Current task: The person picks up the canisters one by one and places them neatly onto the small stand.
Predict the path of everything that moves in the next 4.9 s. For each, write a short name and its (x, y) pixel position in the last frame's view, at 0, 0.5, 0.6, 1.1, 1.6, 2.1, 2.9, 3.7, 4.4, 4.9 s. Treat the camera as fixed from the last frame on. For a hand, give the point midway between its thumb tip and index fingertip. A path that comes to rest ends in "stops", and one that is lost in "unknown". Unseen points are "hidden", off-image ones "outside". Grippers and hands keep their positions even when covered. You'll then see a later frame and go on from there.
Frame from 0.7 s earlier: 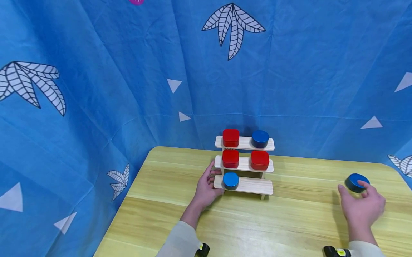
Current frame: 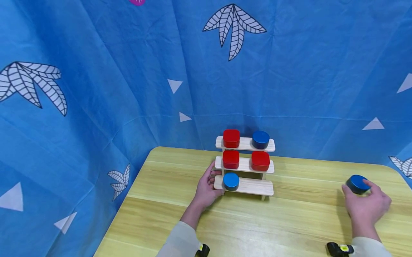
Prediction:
round blue canister: (357, 185) (359, 185) (358, 184) (359, 184) (358, 183) (355, 183) (341, 179) (328, 177) (313, 179) (300, 180)
right hand: (355, 182) (357, 182) (357, 182) (356, 181) (355, 180) (351, 179) (337, 175) (324, 174) (308, 176) (296, 178)

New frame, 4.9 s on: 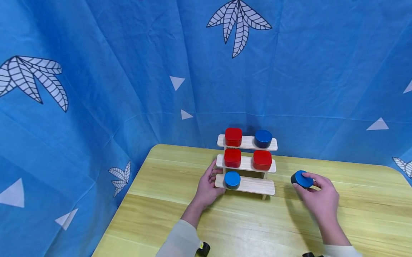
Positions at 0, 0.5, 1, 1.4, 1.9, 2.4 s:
round blue canister: (302, 180) (291, 183) (282, 185) (277, 185) (273, 185) (268, 185)
right hand: (298, 178) (288, 181) (278, 184) (274, 185) (269, 185) (265, 185)

